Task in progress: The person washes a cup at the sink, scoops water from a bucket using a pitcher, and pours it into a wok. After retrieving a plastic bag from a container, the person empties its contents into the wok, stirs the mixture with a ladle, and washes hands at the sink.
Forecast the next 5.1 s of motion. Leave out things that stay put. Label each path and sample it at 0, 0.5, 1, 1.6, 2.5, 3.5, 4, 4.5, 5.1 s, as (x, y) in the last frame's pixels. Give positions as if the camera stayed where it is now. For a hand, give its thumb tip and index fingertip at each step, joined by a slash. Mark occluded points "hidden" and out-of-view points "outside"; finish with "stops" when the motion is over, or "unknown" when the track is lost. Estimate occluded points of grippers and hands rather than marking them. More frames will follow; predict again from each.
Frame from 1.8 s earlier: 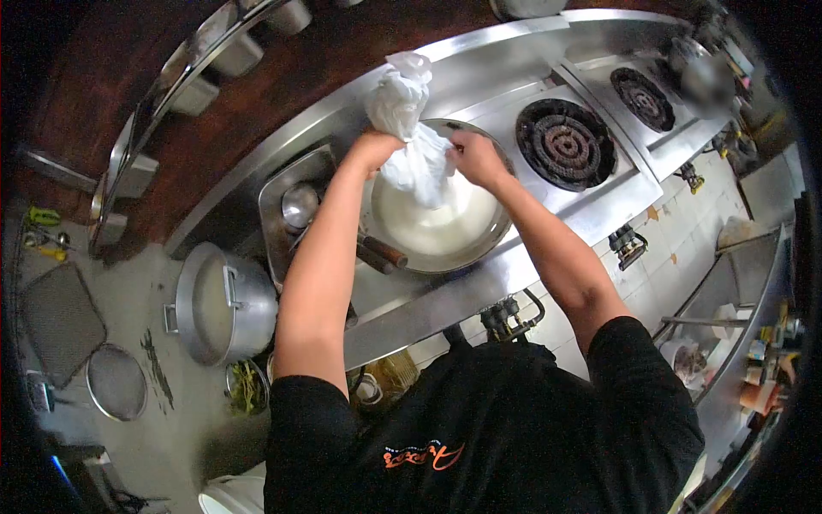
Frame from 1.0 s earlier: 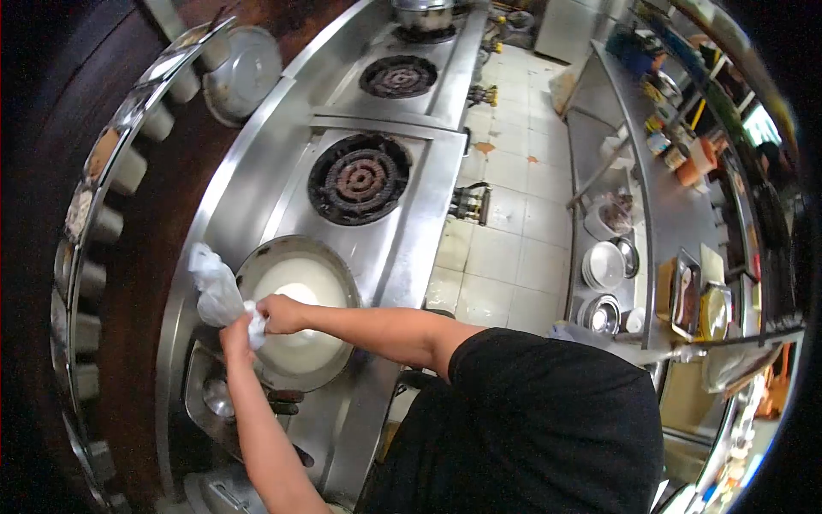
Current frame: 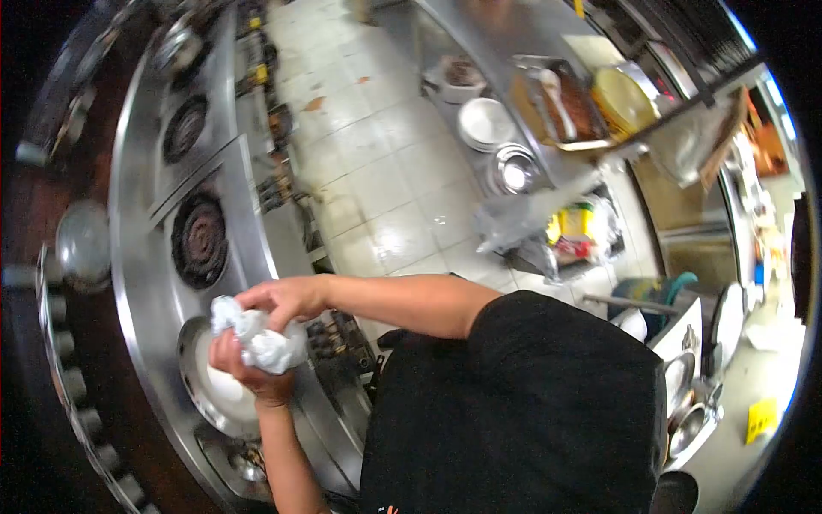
white plastic bag: (254, 338) (599, 224) hidden hidden hidden hidden hidden hidden hidden
long metal ladle with wooden handle: (243, 457) (243, 457) (243, 457) (243, 457) (255, 495) outside outside outside (247, 487)
left hand: (285, 332)/(236, 339) (430, 272)/(418, 240) (260, 507)/(267, 508) (274, 482)/(259, 444) outside outside outside outside (312, 513)/(303, 511)
right hand: (274, 339)/(226, 322) (606, 230)/(611, 220) (528, 242)/(532, 235) (422, 219)/(427, 218) (422, 251)/(428, 250) (389, 266)/(397, 263) (396, 263)/(404, 261) (423, 247)/(432, 246) (472, 235)/(477, 233)

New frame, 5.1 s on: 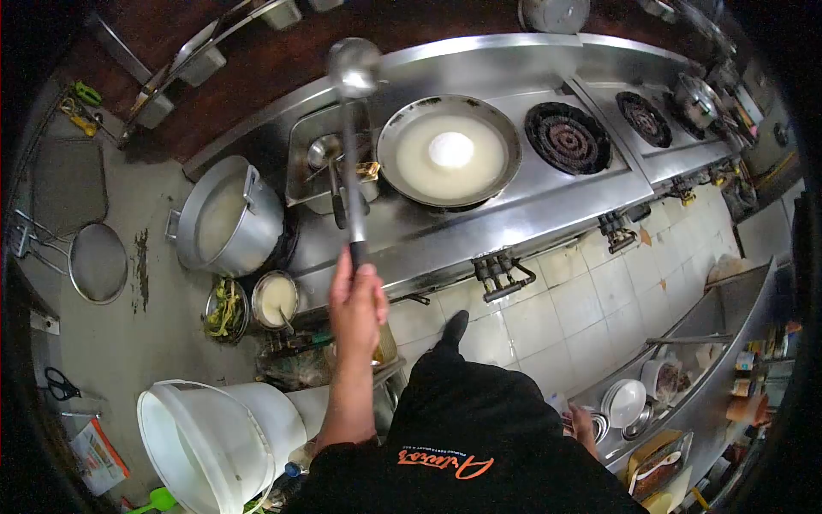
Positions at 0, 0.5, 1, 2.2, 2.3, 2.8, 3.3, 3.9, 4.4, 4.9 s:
long metal ladle with wooden handle: (352, 161) (435, 182) (444, 179) (488, 198) (490, 198) (466, 190) (468, 188) (481, 185) (494, 191) (482, 183)
left hand: (368, 268)/(350, 245) (443, 255)/(434, 242) (451, 242)/(447, 245) (515, 238)/(528, 250) (518, 234)/(527, 247) (486, 270)/(470, 267) (491, 255)/(475, 261) (526, 238)/(515, 243) (523, 238)/(525, 245) (523, 237)/(516, 240)
right hand: (569, 405)/(567, 407) (567, 426)/(563, 429) (566, 418)/(564, 419) (555, 473)/(551, 473) (546, 479)/(543, 479) (536, 475)/(532, 475) (555, 464)/(551, 465) (539, 471)/(537, 468) (536, 474)/(535, 472) (536, 475)/(529, 475)

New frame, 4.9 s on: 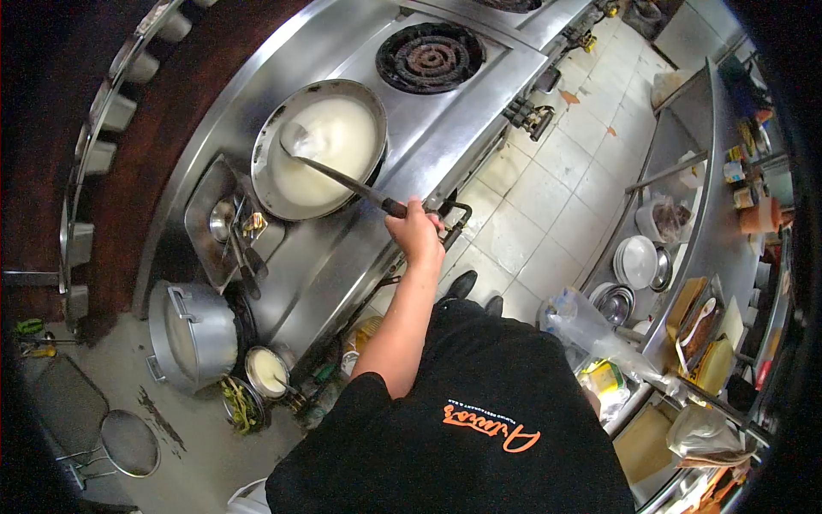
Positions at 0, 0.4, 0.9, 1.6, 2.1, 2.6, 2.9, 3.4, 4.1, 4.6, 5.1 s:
long metal ladle with wooden handle: (340, 177) (313, 172) (345, 178) (336, 182) (344, 173) (355, 189) (350, 156) (350, 156) (350, 156) hidden hidden
left hand: (415, 198)/(411, 205) (393, 222)/(377, 228) (389, 199)/(396, 200) (418, 209)/(401, 214) (409, 206)/(412, 211) (398, 203)/(435, 202) (523, 246)/(525, 253) (619, 330)/(613, 323) (544, 188)/(532, 190) (587, 98)/(577, 98) (626, 32)/(624, 34)
right hand: (583, 386)/(579, 388) (583, 386)/(581, 386) (587, 379)/(584, 379) (577, 385)/(575, 385) (583, 376)/(581, 377) (577, 394)/(571, 397) (573, 407)/(568, 409) (567, 418)/(563, 415) (656, 182)/(647, 183) (695, 143)/(689, 146) (682, 34)/(678, 36)

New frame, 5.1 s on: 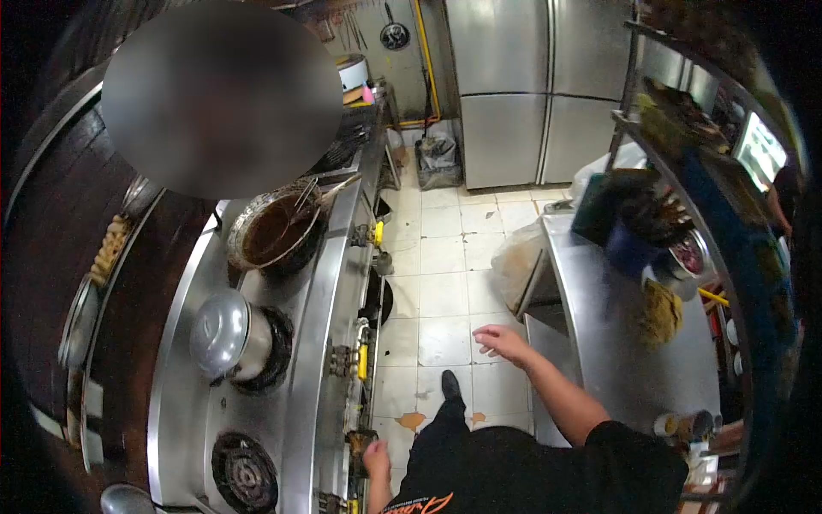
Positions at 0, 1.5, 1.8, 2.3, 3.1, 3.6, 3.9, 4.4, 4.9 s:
left hand: (385, 440)/(386, 441) (531, 118)/(529, 121) (573, 122)/(571, 124) (628, 130)/(625, 132) (687, 149)/(685, 149) (754, 184)/(755, 187) (767, 204)/(767, 207) (772, 229)/(772, 232) (780, 247)/(779, 250)
right hand: (479, 335)/(475, 334) (583, 139)/(583, 144) (622, 126)/(622, 132) (664, 132)/(665, 136) (747, 178)/(749, 183) (781, 191)/(783, 193) unknown

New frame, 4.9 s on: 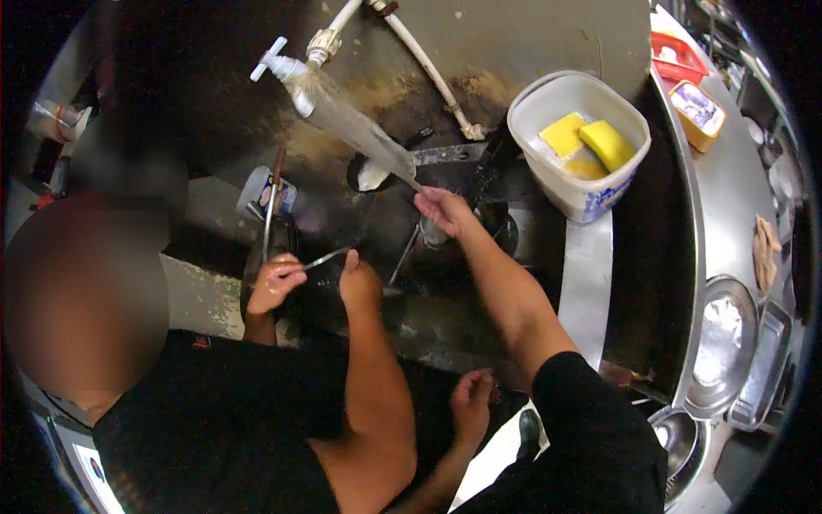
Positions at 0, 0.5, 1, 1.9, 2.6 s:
left hand: (488, 376)/(490, 373) (442, 255)/(444, 250) (414, 179)/(430, 180) (414, 186)/(432, 189) (408, 268)/(409, 260)
right hand: (425, 186)/(420, 185) (416, 187)/(419, 190) (419, 222)/(435, 197) (417, 189)/(413, 201) (477, 277)/(485, 247)

